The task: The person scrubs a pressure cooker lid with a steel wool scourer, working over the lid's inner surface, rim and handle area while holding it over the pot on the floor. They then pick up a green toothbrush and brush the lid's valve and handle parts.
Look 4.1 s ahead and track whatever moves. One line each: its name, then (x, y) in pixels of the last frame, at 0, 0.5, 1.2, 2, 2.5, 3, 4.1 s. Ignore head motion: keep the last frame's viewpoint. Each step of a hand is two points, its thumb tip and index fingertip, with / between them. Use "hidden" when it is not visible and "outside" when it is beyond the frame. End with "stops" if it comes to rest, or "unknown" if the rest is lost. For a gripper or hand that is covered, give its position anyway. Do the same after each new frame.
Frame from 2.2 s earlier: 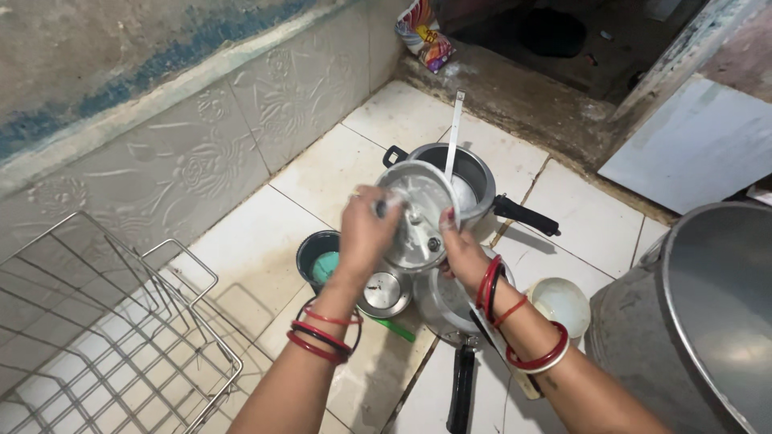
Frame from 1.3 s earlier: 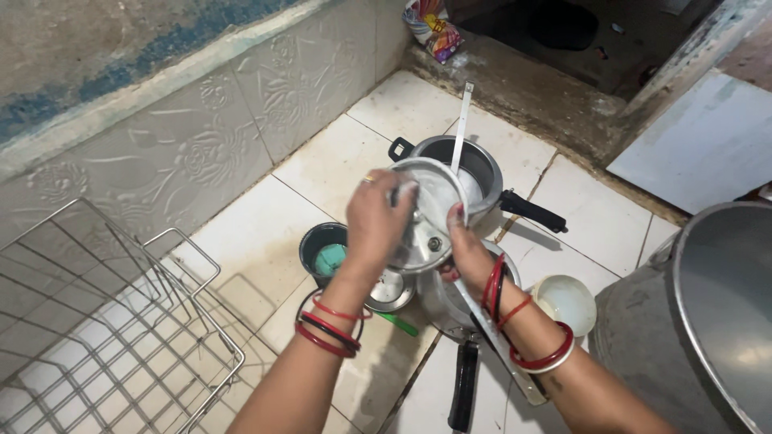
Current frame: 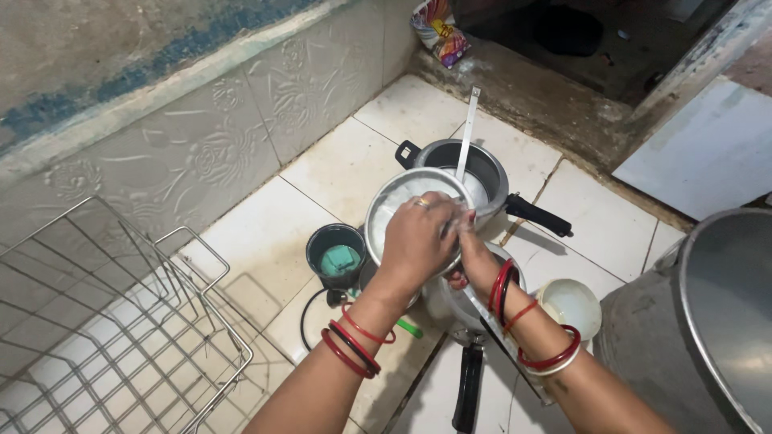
pressure cooker lid with long handle: (420, 222) (422, 225) (431, 220) (458, 207) (468, 204) (478, 192) (490, 192)
soapy steel wool scourer: (446, 222) (437, 215) (459, 236) (442, 239) (435, 246) (419, 222) hidden
left hand: (453, 217)/(451, 209) (447, 208)/(447, 201) (467, 236)/(468, 227) (453, 239)/(450, 230) (451, 254)/(453, 242) (423, 222)/(419, 217) (468, 258)/(467, 247)
right hand: (469, 213)/(442, 248) (471, 215)/(452, 253) (486, 212)/(458, 254) (514, 202)/(468, 230) (531, 190)/(467, 217) (525, 194)/(479, 198) (489, 216)/(479, 212)

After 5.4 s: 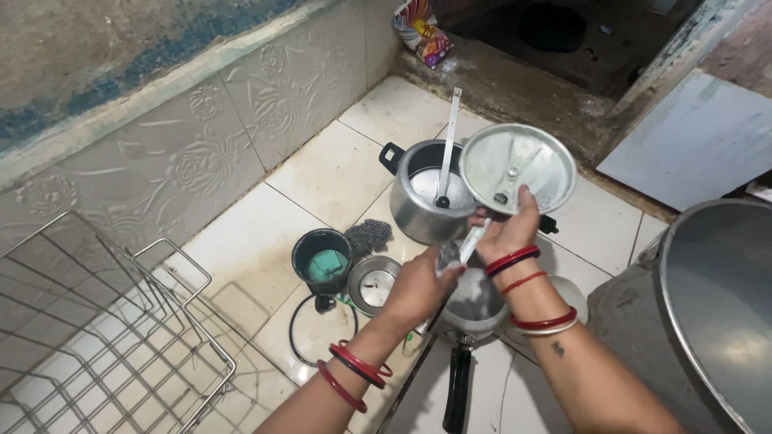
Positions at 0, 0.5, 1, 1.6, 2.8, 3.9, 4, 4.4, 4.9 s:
pressure cooker lid with long handle: (517, 170) (472, 114) (490, 153) (504, 152) (415, 178) (421, 181) (417, 180) (430, 172) (426, 183)
soapy steel wool scourer: (449, 257) (440, 234) (461, 255) (448, 261) (390, 193) (407, 201) (399, 189) (406, 204) (424, 217)
left hand: (463, 268)/(443, 257) (449, 229)/(442, 211) (468, 264)/(462, 242) (459, 263)/(457, 242) (398, 195)/(394, 179) (411, 212)/(416, 195) (407, 211)/(413, 193) (409, 215)/(413, 200) (429, 221)/(429, 212)
right hand: (524, 186)/(491, 191) (474, 196)/(453, 187) (487, 201)/(483, 191) (477, 194)/(480, 180) (440, 235)/(426, 217) (440, 237)/(427, 216) (439, 239)/(426, 217) (441, 239)/(434, 214) (438, 260)/(432, 226)

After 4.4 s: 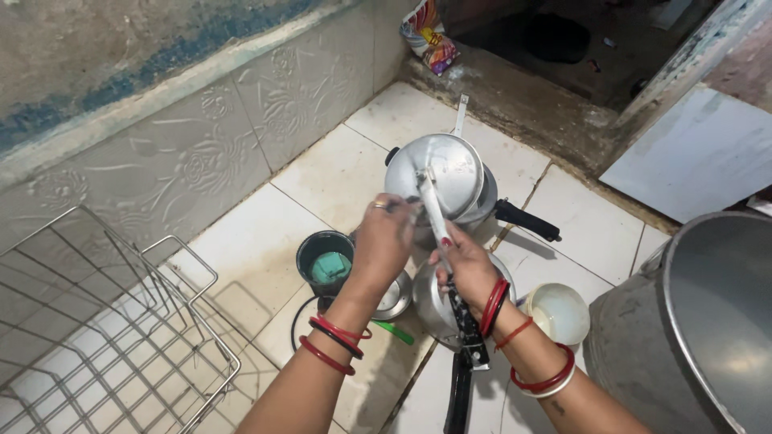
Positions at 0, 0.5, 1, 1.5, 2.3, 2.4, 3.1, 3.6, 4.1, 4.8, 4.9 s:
pressure cooker lid with long handle: (434, 178) (430, 189) (421, 205) (419, 209) (435, 281) (435, 284) (438, 289) (439, 280) (437, 275) stops
soapy steel wool scourer: (410, 209) (427, 222) (404, 210) (390, 209) (412, 277) (412, 281) (415, 279) (416, 267) (433, 285) (420, 268) (436, 291)
left hand: (413, 219)/(418, 205) (433, 226)/(432, 217) (404, 207)/(403, 202) (399, 208)/(397, 201) (419, 277)/(420, 269) (419, 284)/(421, 273) (420, 284)/(424, 273) (422, 279)/(423, 274) (435, 301)/(438, 284) (426, 287)/(427, 273) (443, 309)/(444, 294)
right hand: (443, 244)/(437, 220) (440, 265)/(434, 232) (435, 266)/(428, 264) (434, 274)/(428, 270) (470, 310)/(487, 307) (470, 313)/(487, 309) (439, 303)/(446, 268) (440, 292)/(446, 264) (444, 288)/(447, 263) (448, 283)/(448, 260) (448, 282)/(448, 259)

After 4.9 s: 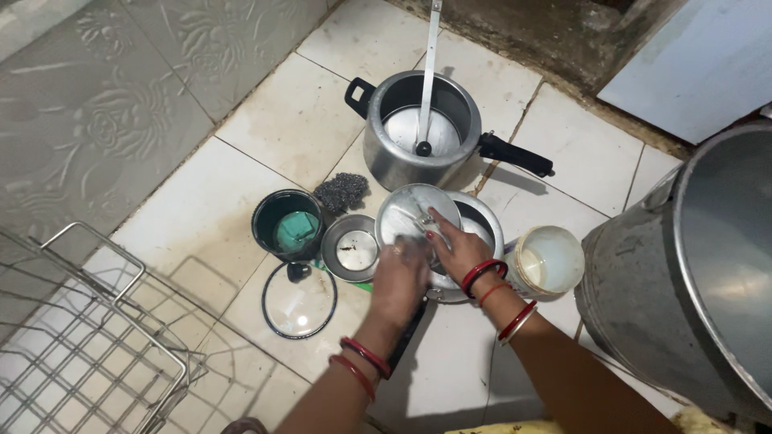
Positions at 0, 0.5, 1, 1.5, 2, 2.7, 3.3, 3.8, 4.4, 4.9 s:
pressure cooker lid with long handle: (417, 225) (416, 225) (419, 224) (420, 224) (418, 226) (419, 225) (422, 225) (419, 224) (401, 207) (381, 215)
soapy steel wool scourer: (416, 247) (412, 243) (397, 223) (388, 216) (407, 236) (398, 234) (388, 222) (404, 228) (385, 222) (343, 201)
left hand: (424, 267)/(425, 249) (425, 252)/(420, 247) (403, 218)/(397, 217) (402, 231)/(399, 217) (417, 245)/(415, 236) (408, 236)/(401, 232) (398, 223)/(391, 206) (416, 242)/(405, 217) (397, 227)/(381, 198) (346, 160)/(345, 174)
right hand: (429, 234)/(429, 207) (429, 237)/(427, 209) (430, 235)/(428, 207) (429, 237)/(428, 210) (429, 237)/(429, 210) (430, 236)/(431, 211) (429, 234)/(431, 209) (429, 234)/(429, 208) (413, 222)/(409, 200) (399, 229)/(389, 204)

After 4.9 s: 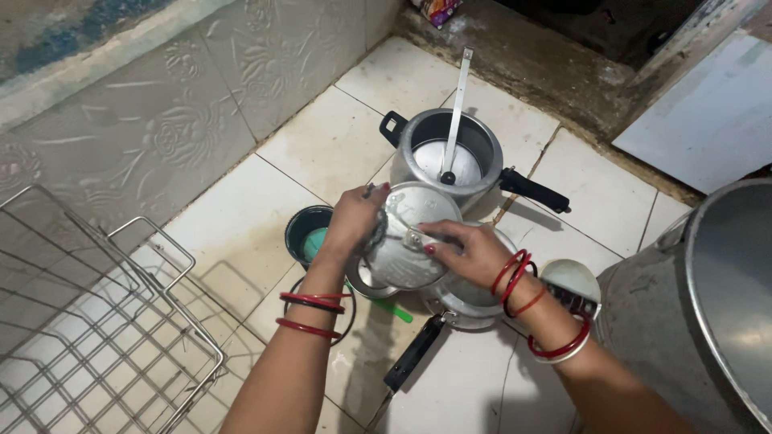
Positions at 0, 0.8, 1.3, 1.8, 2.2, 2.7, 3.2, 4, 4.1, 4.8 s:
pressure cooker lid with long handle: (413, 235) (449, 188) (469, 178) (470, 177) (464, 182) (470, 185) (462, 188) (456, 190) (462, 192) (457, 197)
soapy steel wool scourer: (376, 222) (435, 249) (429, 237) (413, 176) (437, 198) (452, 217) (419, 197) (423, 211) (436, 225) (416, 188)
left hand: (383, 185)/(379, 198) (395, 204)/(421, 200) (405, 197)/(418, 194) (415, 156)/(382, 132) (451, 205)/(448, 196) (463, 214)/(453, 206) (444, 200)/(434, 195) (447, 221)/(441, 215) (462, 241)/(457, 232) (428, 189)/(422, 186)
right hand: (429, 249)/(420, 226) (462, 211)/(453, 203) (477, 208)/(464, 187) (490, 201)/(465, 185) (485, 205)/(465, 193) (489, 197)/(473, 190) (484, 205)/(464, 196) (475, 212)/(456, 203) (480, 204)/(456, 201) (476, 219)/(458, 204)

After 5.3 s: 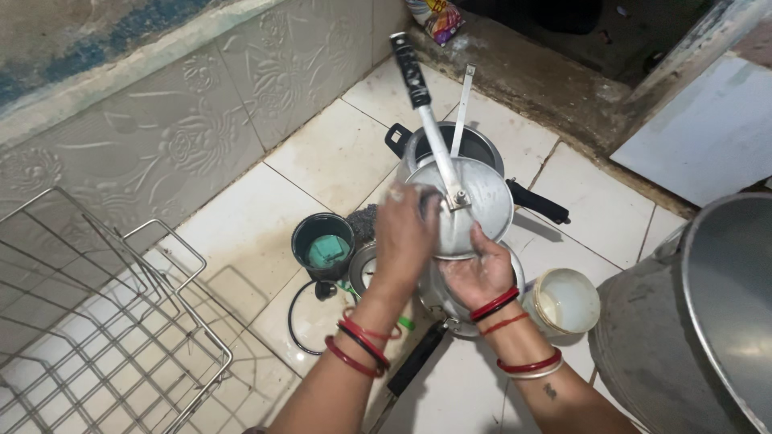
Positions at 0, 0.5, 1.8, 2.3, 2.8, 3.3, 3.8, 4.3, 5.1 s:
pressure cooker lid with long handle: (458, 206) (460, 206) (449, 215) (454, 206) (458, 212) (449, 199) (456, 196) (472, 188) (464, 182)
soapy steel wool scourer: (425, 200) (429, 203) (423, 207) (413, 194) (434, 201) (401, 189) (415, 193) (387, 168) (403, 204)
left hand: (436, 198)/(427, 192) (437, 201)/(432, 198) (433, 207)/(430, 189) (418, 198)/(409, 195) (424, 209)/(414, 186) (415, 188)/(396, 182) (424, 203)/(413, 178) (391, 163)/(386, 148) (422, 194)/(405, 191)
right hand: (477, 227)/(457, 214) (479, 227)/(461, 214) (468, 229)/(447, 214) (443, 252)/(439, 235) (455, 234)/(450, 216) (441, 242)/(440, 227) (447, 239)/(448, 223) (493, 207)/(487, 190) (470, 208)/(460, 199)

